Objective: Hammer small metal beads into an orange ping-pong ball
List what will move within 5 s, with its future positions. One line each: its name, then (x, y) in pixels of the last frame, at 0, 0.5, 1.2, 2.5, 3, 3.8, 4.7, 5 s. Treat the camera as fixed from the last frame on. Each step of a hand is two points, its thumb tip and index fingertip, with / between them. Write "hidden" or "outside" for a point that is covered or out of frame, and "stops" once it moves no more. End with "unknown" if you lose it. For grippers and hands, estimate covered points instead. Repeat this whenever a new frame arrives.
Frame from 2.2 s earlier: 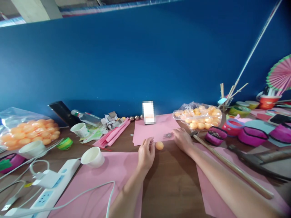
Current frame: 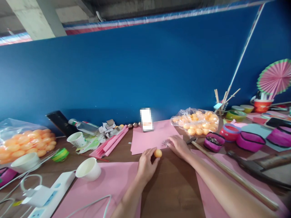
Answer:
orange ping-pong ball: (158, 153) (158, 153) (158, 153) (157, 153) (161, 147) (162, 153) (150, 148) (151, 148)
left hand: (157, 158)/(158, 149) (157, 158)/(158, 149) (157, 158)/(157, 148) (156, 158)/(156, 150) (155, 156)/(155, 150) (158, 158)/(155, 145) (153, 152)/(150, 143) (154, 152)/(150, 143)
right hand: (169, 143)/(167, 141) (171, 141)/(167, 139) (173, 139)/(170, 138) (170, 143)/(164, 141) (170, 143)/(164, 140) (166, 147)/(162, 148) (163, 146)/(162, 147) (163, 145)/(161, 147)

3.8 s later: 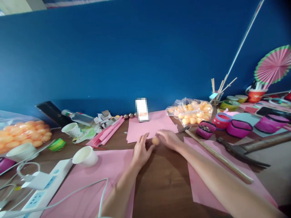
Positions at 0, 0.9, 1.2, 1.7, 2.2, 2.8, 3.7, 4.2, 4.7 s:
orange ping-pong ball: (156, 141) (145, 137) (146, 136) (144, 137) (144, 136) (146, 137) stops
left hand: (152, 145)/(149, 134) (147, 140)/(145, 132) (148, 140)/(145, 132) (147, 139)/(145, 134) (147, 138)/(144, 132) (149, 140)/(146, 134) (150, 141)/(147, 134) stops
right hand: (160, 135)/(156, 136) (157, 135)/(157, 135) (157, 134)/(155, 135) (158, 133)/(156, 134) (155, 135)/(153, 136) (154, 138)/(154, 139) stops

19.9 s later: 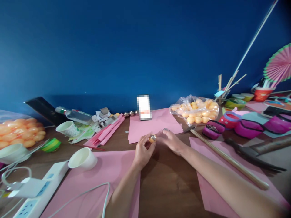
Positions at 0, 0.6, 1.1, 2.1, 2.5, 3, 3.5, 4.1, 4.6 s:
left hand: (155, 142)/(152, 132) (155, 142)/(151, 132) (145, 136)/(153, 134) (153, 139)/(152, 137) (155, 142)/(153, 134) (155, 141)/(154, 135) (155, 141)/(153, 134) (156, 141)/(154, 134) (157, 142)/(155, 135)
right hand: (157, 138)/(156, 137) (156, 141)/(154, 135) (156, 143)/(154, 136) (156, 142)/(152, 136) (158, 138)/(155, 135) (156, 146)/(152, 141) (215, 149)/(210, 144) (228, 161)/(216, 148) (240, 210)/(226, 182)

